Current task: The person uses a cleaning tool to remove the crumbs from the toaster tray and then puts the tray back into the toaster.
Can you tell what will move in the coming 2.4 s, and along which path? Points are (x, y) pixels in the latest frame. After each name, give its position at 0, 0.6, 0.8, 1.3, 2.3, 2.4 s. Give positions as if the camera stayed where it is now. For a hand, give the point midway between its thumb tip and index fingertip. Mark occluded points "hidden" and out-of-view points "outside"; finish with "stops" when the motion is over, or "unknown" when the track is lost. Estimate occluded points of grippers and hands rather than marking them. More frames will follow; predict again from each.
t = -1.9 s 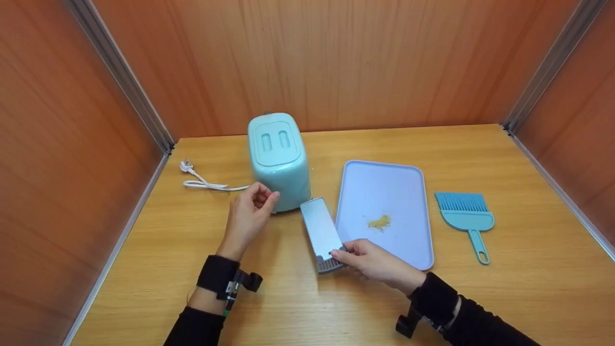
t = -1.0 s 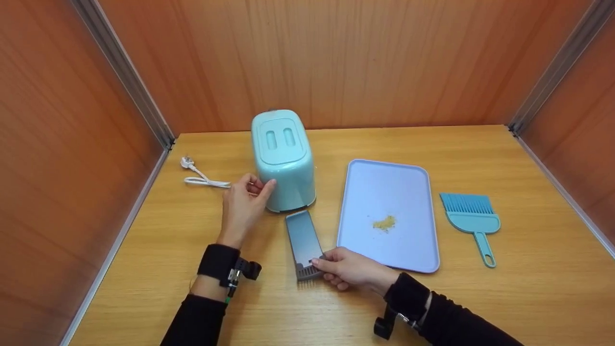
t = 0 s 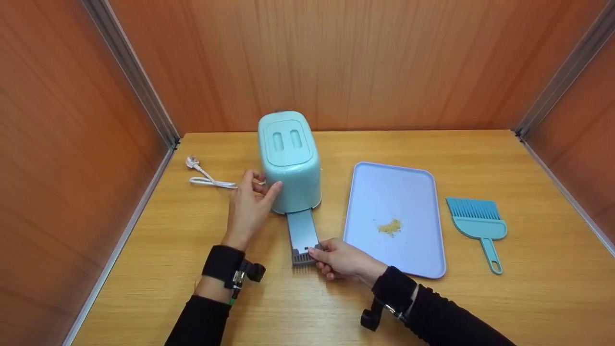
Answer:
metal crumb tray with gray handle: (304, 234) (301, 229) (300, 229) (299, 224) (300, 218) (299, 218)
right hand: (305, 257) (302, 247) (302, 244) (304, 232) (301, 218) (301, 217)

